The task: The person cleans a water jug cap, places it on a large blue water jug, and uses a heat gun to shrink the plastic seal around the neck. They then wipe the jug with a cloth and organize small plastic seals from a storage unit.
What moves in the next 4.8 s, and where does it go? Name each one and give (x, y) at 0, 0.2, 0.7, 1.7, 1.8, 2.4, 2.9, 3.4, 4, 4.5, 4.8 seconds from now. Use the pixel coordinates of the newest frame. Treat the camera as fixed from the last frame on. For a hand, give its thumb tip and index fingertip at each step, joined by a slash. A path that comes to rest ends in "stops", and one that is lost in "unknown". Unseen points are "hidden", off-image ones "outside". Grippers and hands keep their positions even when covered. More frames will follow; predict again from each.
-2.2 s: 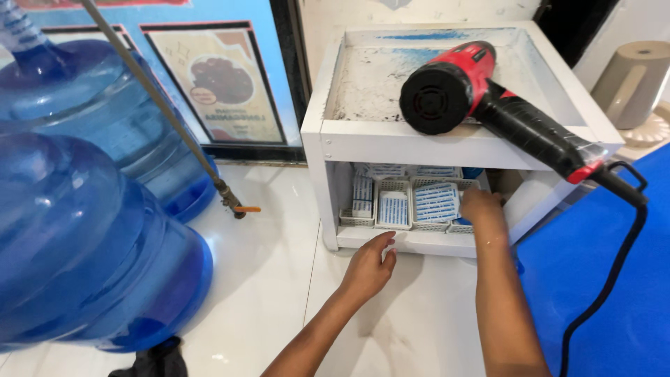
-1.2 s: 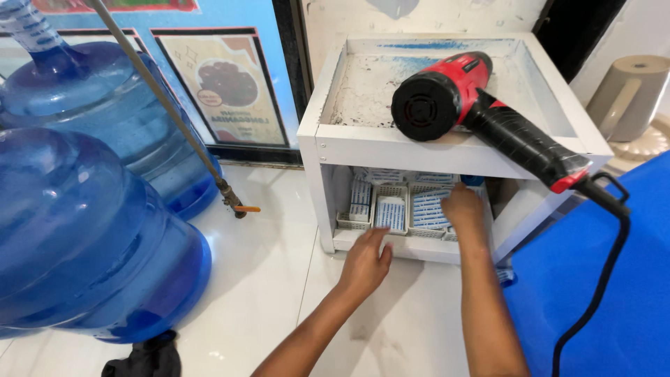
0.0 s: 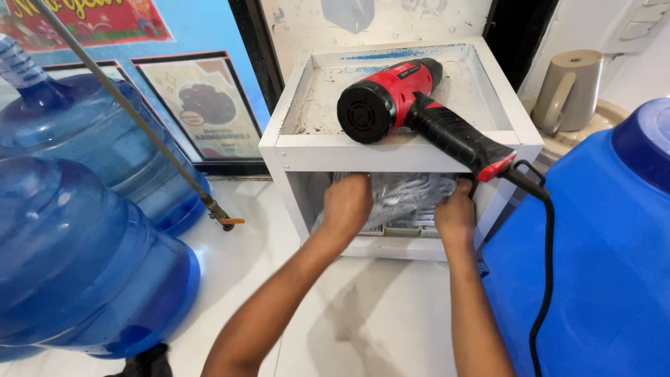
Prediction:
clear plastic bag of seals: (398, 199) (359, 220) (357, 312) stops
stack of wide blue-printed seals: (423, 192) (423, 189) (422, 185) (421, 178) (421, 178) (421, 178) hidden hidden hidden hidden hidden
left hand: (361, 185)/(360, 181) (323, 225)/(315, 229) (355, 271)/(350, 277) (369, 278)/(370, 270) (369, 279)/(370, 272) (354, 279)/(356, 277) (330, 285)/(333, 284) (334, 273)/(337, 273) (333, 275)/(336, 272) (344, 277)/(347, 272) (350, 285)/(353, 279)
right hand: (450, 199)/(464, 185) (449, 182)/(455, 161) (410, 153)/(412, 140) (464, 192)/(471, 181) (465, 192)/(471, 181) (445, 199)/(442, 193) (381, 152)/(378, 142) (386, 149)/(384, 135) (401, 155)/(401, 137) (416, 151)/(417, 129) (436, 176)/(435, 156)

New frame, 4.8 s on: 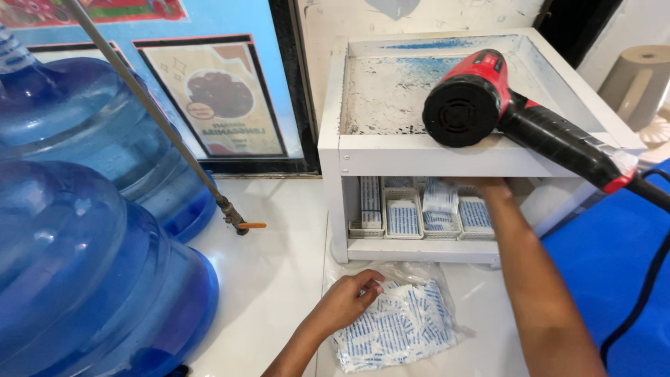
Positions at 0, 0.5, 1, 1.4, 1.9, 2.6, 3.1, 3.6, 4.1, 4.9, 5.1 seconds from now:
left hand: (382, 290)/(382, 282) (388, 295)/(390, 286) (391, 287)/(392, 281) (378, 287)/(379, 283) (381, 282)/(380, 278) (377, 287)/(380, 280) (393, 296)/(398, 287) (395, 296)/(400, 287) (405, 292)/(405, 288) (383, 278)/(387, 275) (382, 278)/(385, 276)
right hand: (453, 171)/(450, 151) (447, 197)/(436, 179) (398, 160)/(397, 149) (389, 153)/(389, 137) (402, 148)/(405, 128) (433, 145)/(439, 119) (436, 213)/(425, 187) (450, 202)/(446, 204) (449, 202)/(443, 198) (390, 153)/(387, 141) (392, 151)/(388, 136)

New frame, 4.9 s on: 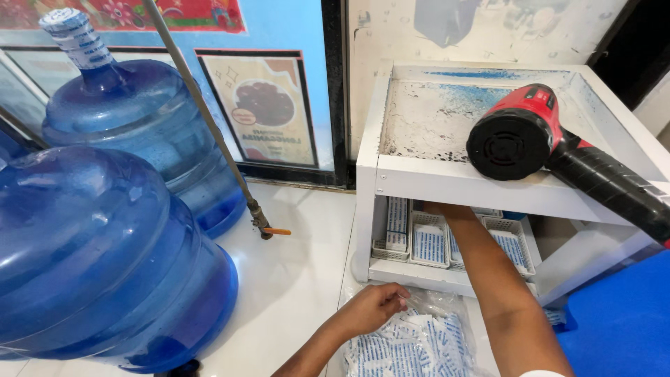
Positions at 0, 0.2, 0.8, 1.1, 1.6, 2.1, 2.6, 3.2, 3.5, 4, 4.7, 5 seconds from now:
clear plastic bag of seals: (410, 339) (410, 339) (410, 339) (410, 339) (410, 339) (410, 339) (410, 339) (410, 339) (410, 339) (410, 339) (413, 355) (409, 353)
left hand: (405, 302)/(409, 299) (403, 302)/(406, 300) (401, 304)/(404, 299) (401, 308)/(404, 302) (413, 319)/(418, 312) (413, 317)/(417, 311) (401, 307)/(406, 303) (404, 310)/(408, 306) (403, 309)/(406, 305) (408, 313)/(413, 308) (379, 321)/(392, 306) (389, 325)/(396, 297)
right hand: (422, 176)/(421, 163) (424, 174)/(422, 158) (436, 174)/(434, 151) (499, 178)/(497, 150) (471, 229)/(469, 204) (472, 227)/(466, 212) (408, 178)/(408, 163) (412, 180)/(412, 162) (418, 184)/(418, 165) (459, 239)/(455, 217) (428, 322)/(417, 311) (423, 325)/(421, 304)

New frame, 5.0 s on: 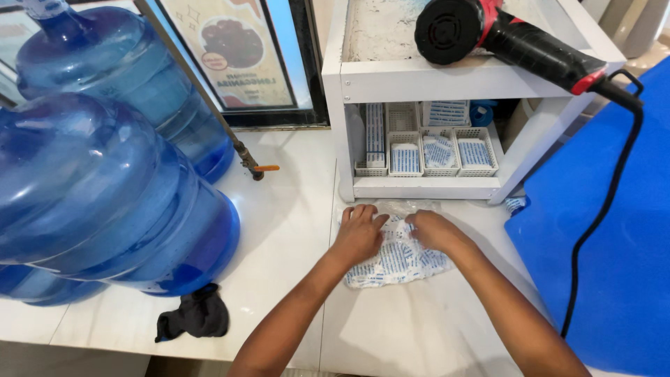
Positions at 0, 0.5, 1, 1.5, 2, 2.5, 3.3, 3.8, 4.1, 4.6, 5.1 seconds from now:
small stack of blue-printed seals: hidden hidden (406, 240) (414, 213) (402, 219) (421, 215) (384, 234) (371, 245) (373, 251) (377, 246) (410, 157)
left hand: (379, 239)/(383, 215) (390, 268)/(378, 220) (388, 265)/(375, 219) (394, 226)/(395, 204) (382, 231)/(388, 209) (398, 218)/(398, 208) (364, 238)/(377, 212) (360, 252)/(368, 236) (361, 256)/(366, 239) (364, 240)/(364, 225) (398, 148)/(409, 136)
right hand: (410, 236)/(407, 221) (400, 238)/(401, 221) (411, 227)/(414, 219) (418, 208)/(418, 203) (408, 228)/(408, 221) (424, 213)/(422, 207) (398, 235)/(394, 212) (387, 253)/(377, 232) (385, 258)/(382, 242) (395, 250)/(394, 242) (431, 221)/(423, 212)

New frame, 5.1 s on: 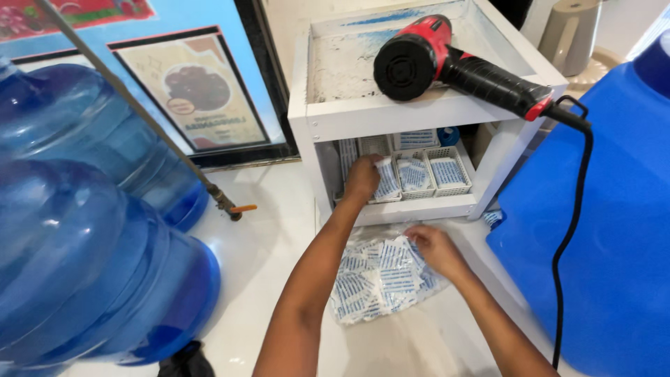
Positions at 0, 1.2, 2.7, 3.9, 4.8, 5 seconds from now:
bunch of blue-printed white seals: hidden (400, 241) (373, 235) (346, 244) (374, 257) (384, 260)
left hand: (372, 170)/(381, 157) (373, 229)/(384, 214) (356, 227)/(355, 219) (338, 246)/(339, 231) (367, 256)/(369, 236) (377, 257)/(379, 235)
right hand: (414, 238)/(406, 230) (404, 248)/(399, 232) (392, 229)/(386, 223) (396, 248)/(398, 238) (394, 238)/(392, 230) (401, 238)/(397, 236)

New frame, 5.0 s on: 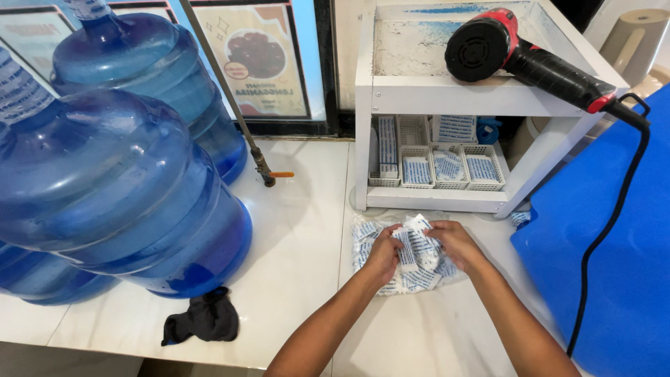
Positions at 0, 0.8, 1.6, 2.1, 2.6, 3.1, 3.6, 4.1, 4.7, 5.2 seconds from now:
bunch of blue-printed white seals: (405, 249) (404, 261) (401, 256) (399, 253) (395, 224) (387, 238) (394, 235) (394, 229) (390, 230) (391, 222)
left hand: (399, 245)/(403, 225) (400, 257)/(411, 244) (397, 249)/(404, 238) (398, 248)/(406, 235) (385, 221)/(387, 211) (376, 238)/(372, 227) (383, 228)/(382, 223) (383, 223)/(379, 209) (385, 225)/(381, 206) (383, 223)/(374, 200)
right hand: (424, 231)/(420, 229) (434, 230)/(431, 222) (443, 224)/(444, 224) (430, 231)/(432, 216) (440, 215)/(446, 204) (400, 237)/(405, 228) (407, 228)/(408, 230) (411, 220)/(405, 222) (401, 214)/(400, 214) (409, 218)/(401, 205)

